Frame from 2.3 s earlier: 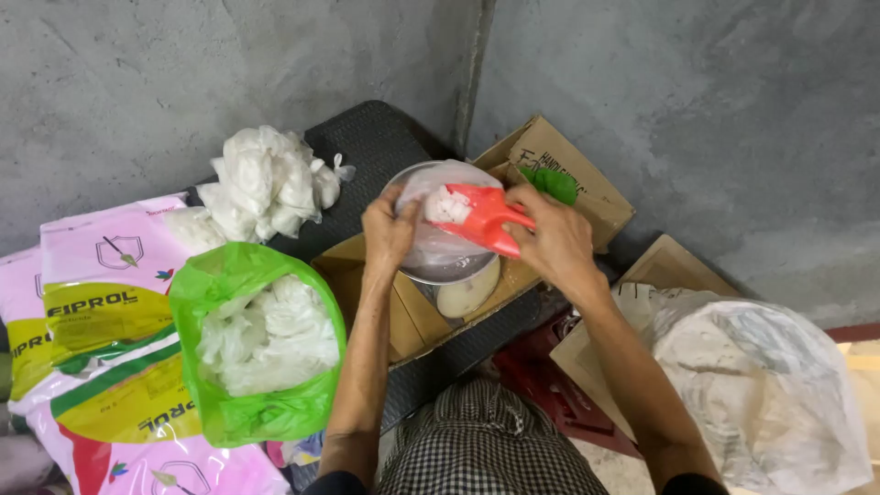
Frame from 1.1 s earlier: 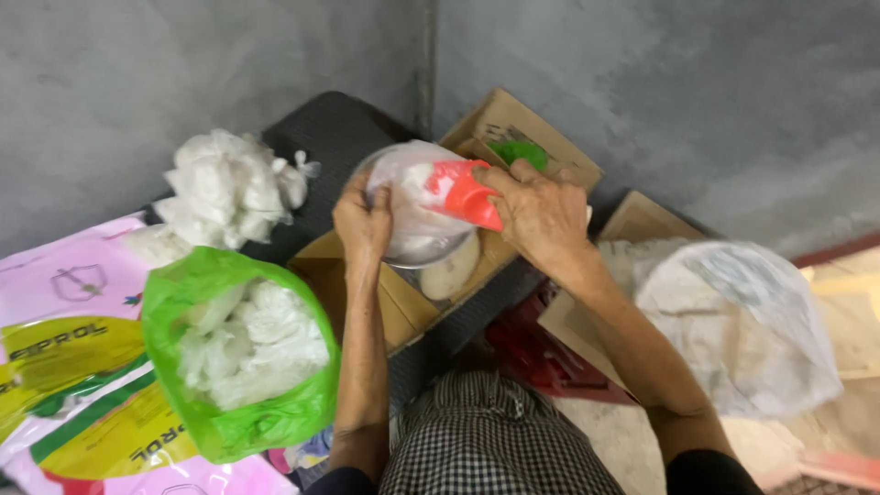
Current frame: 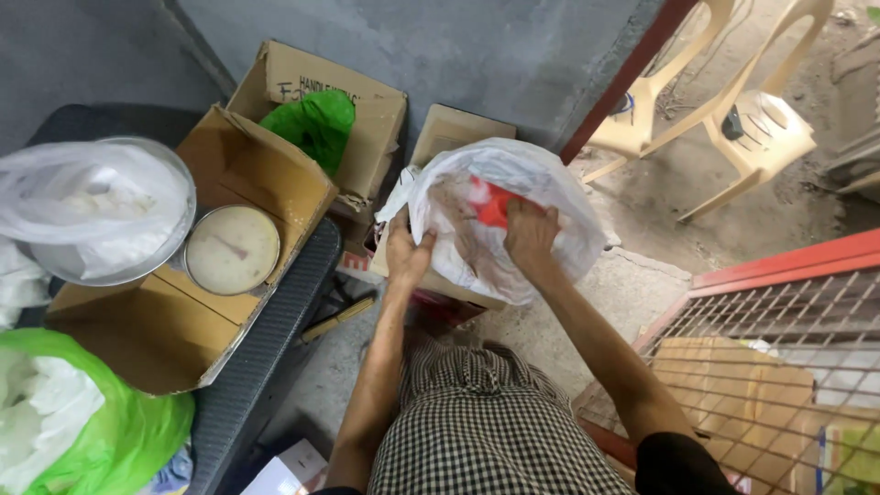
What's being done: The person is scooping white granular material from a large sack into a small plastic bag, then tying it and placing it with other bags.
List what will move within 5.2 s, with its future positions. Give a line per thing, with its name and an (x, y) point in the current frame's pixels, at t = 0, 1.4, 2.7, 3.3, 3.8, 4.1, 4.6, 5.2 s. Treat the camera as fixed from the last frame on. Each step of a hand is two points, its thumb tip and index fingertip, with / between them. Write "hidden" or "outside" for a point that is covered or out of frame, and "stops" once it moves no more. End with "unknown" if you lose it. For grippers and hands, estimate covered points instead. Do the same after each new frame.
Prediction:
red plastic scoop: (495, 205) (482, 213) (494, 233) (517, 226) (512, 188) (510, 219) (516, 227) (392, 223)
large white sack: (502, 223) (502, 235) (507, 240) (507, 240) (526, 199) (517, 199) (514, 219) (502, 230)
left hand: (432, 232)/(407, 203) (416, 203)/(412, 197) (413, 197)/(407, 186) (439, 238)/(418, 204) (436, 182)/(432, 144) (427, 183)/(420, 151) (430, 203)/(411, 180) (232, 239)/(211, 220)
right hand: (513, 219)/(507, 213) (486, 228)/(491, 221) (503, 242)/(510, 225) (523, 234)/(535, 224) (525, 208)/(537, 204) (529, 248)/(540, 243) (543, 263)/(560, 260) (433, 242)/(446, 231)

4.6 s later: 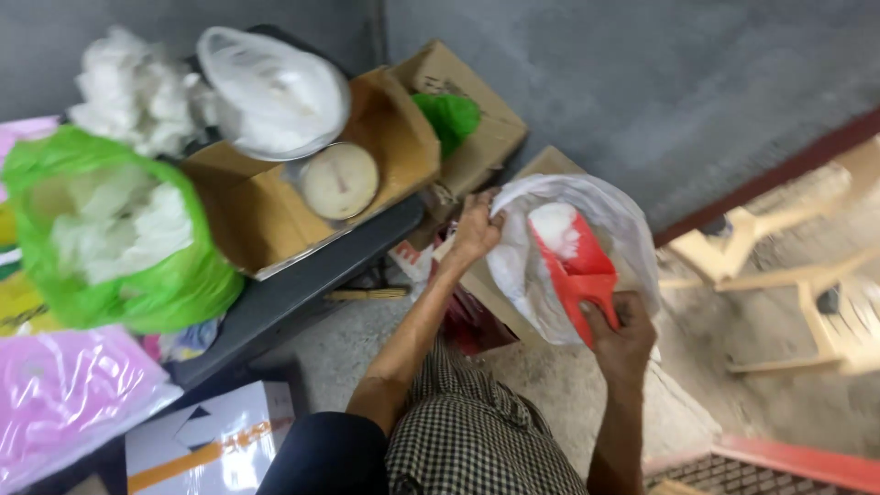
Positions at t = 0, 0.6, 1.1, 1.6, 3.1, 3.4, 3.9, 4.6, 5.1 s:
red plastic scoop: (575, 261) (475, 202) (347, 136) (288, 105) (328, 96) (449, 185) (563, 280) (588, 248) (552, 241)
small clear plastic bag of white granules: (278, 96) (278, 96) (286, 112) (282, 109) (271, 107) (253, 82) (283, 85) stops
large white sack: (572, 258) (559, 261) (559, 261) (559, 261) (559, 261) (559, 261) (559, 261) (572, 257) (598, 261)
left hand: (502, 214)/(496, 188) (337, 159)/(330, 136) (247, 90)/(209, 75) (247, 87)/(264, 92) (227, 86)/(219, 67) (243, 94)/(188, 71) (467, 202)/(437, 164) (511, 232)/(490, 195) (533, 241)/(527, 210)
right hand: (584, 304)/(602, 308) (503, 234)/(518, 230) (378, 162)/(397, 153) (308, 122)/(325, 108) (357, 123)/(374, 107) (476, 210)/(493, 202) (573, 303)/(593, 297) (578, 265)/(585, 252) (553, 255)/(555, 242)

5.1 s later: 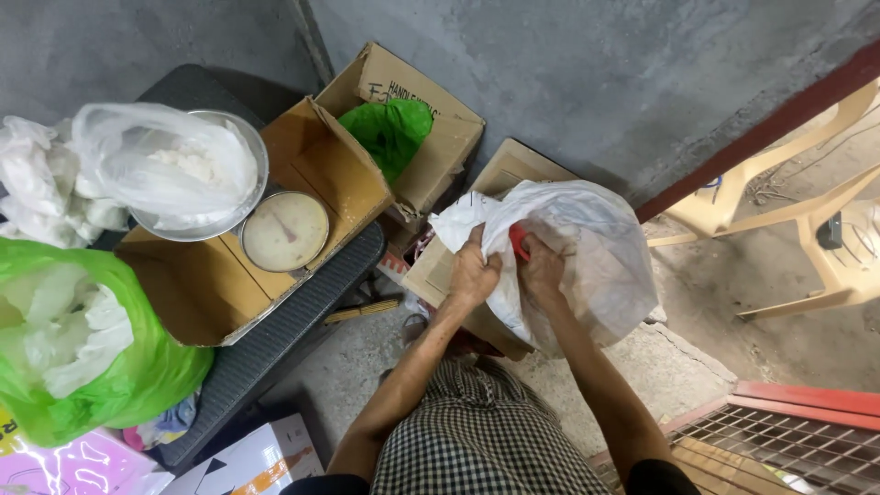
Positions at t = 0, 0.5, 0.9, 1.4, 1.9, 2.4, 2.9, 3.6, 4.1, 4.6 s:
red plastic scoop: (518, 241) (532, 246) (553, 250) (559, 247) (573, 256) (526, 231) (347, 192) (211, 156) (206, 153) (216, 154)
small clear plastic bag of white granules: (173, 165) (173, 165) (173, 165) (173, 165) (173, 165) (173, 165) (183, 145) (172, 158) (182, 173) (182, 165)
large white sack: (564, 261) (545, 262) (550, 239) (552, 242) (541, 245) (553, 252) stops
left hand: (495, 255)/(482, 222) (457, 251)/(448, 212) (463, 236)/(446, 204) (514, 235)/(506, 225) (479, 251)/(485, 233) (306, 186)/(257, 173) (179, 161)/(178, 142) (143, 167)/(172, 163) (128, 184)/(152, 171) (123, 179)/(141, 164)
right hand: (522, 254)/(522, 241) (546, 271)/(557, 262) (569, 277)/(585, 268) (581, 278)/(595, 272) (597, 282)/(609, 277) (553, 253)/(565, 244) (363, 205)/(374, 191) (204, 152)/(176, 134) (176, 154)/(165, 138) (214, 155)/(189, 144)

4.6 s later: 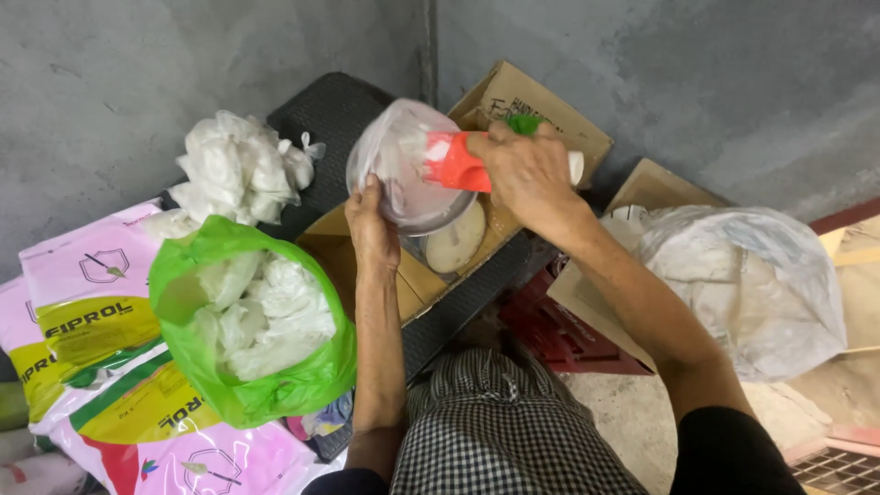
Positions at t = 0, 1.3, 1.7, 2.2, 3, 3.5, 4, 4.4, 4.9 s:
red plastic scoop: (457, 161) (728, 272) (708, 260) stops
small clear plastic bag of white granules: (410, 168) (443, 157) (443, 157) (443, 157) (443, 157) (443, 157) (435, 150) (420, 153) (449, 136)
left hand: (372, 178)/(379, 165) (724, 288)/(741, 288) (738, 282)/(744, 272) (800, 285)/(786, 259) (751, 278)/(743, 273) (603, 217)/(538, 197) (398, 169)/(399, 154) (381, 162)/(385, 145) (399, 109)/(400, 86)
right hand: (494, 166)/(476, 153) (796, 298)/(795, 281) (796, 338)/(757, 331) (815, 274)/(780, 249) (788, 312)/(780, 287) (624, 261)/(612, 236) (502, 157)/(518, 115) (442, 131)/(437, 134) (466, 51)/(462, 58)

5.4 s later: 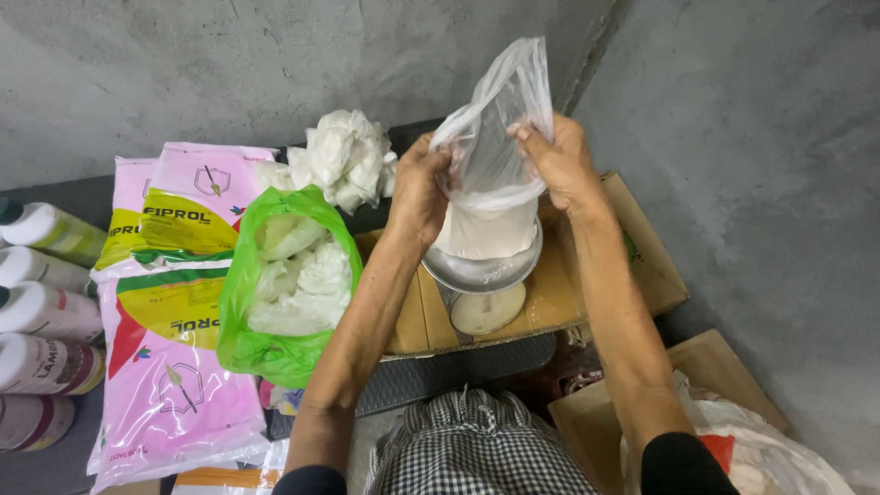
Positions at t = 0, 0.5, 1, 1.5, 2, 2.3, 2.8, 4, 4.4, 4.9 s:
small clear plastic bag of white granules: (491, 186) (491, 186) (477, 165) (485, 191) (490, 189) (481, 188) (481, 203) (487, 261) (482, 230) (474, 218)
left hand: (449, 150)/(453, 136) (402, 59)/(416, 52) (415, 17)/(430, 12) (529, 125)/(538, 73) (479, 230)/(450, 181) (482, 239)/(466, 214) (486, 215)/(481, 205) (518, 213)/(513, 207) (473, 204)/(482, 208) (461, 198)/(467, 202)
right hand: (519, 129)/(512, 132) (620, 65)/(627, 48) (515, 221)/(546, 142) (455, 207)/(467, 184) (461, 158)/(459, 164) (437, 190)/(442, 195) (507, 138)/(497, 153) (535, 190)/(534, 189) (535, 172)/(537, 173) (485, 223)/(488, 205)

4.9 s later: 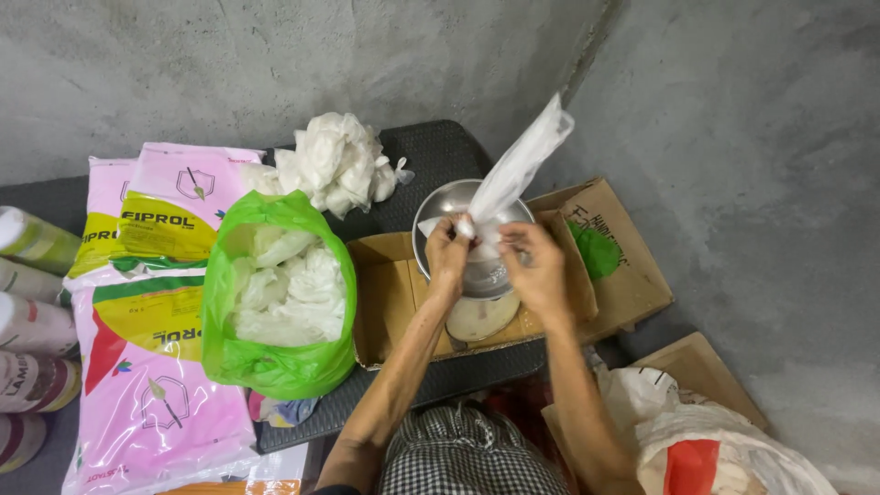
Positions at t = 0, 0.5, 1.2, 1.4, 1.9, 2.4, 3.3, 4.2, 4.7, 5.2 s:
small clear plastic bag of white granules: (481, 237) (481, 237) (480, 239) (480, 237) (488, 243) (486, 251) (495, 259) (456, 241) (311, 261) (248, 182)
left hand: (469, 217)/(474, 220) (479, 239)/(478, 225) (475, 234)/(480, 232) (480, 238)/(486, 233) (484, 226)/(487, 229) (483, 240)/(490, 242) (496, 254)/(486, 247) (424, 266)/(420, 229) (316, 252)/(299, 240) (240, 174)/(243, 172)
right hand: (498, 247)/(502, 229) (489, 238)/(493, 234) (494, 232)/(493, 226) (490, 235)/(489, 228) (499, 230)/(497, 227) (502, 233)/(499, 236) (510, 266)/(504, 210) (478, 227)/(521, 170) (315, 284)/(354, 223) (246, 188)/(283, 141)

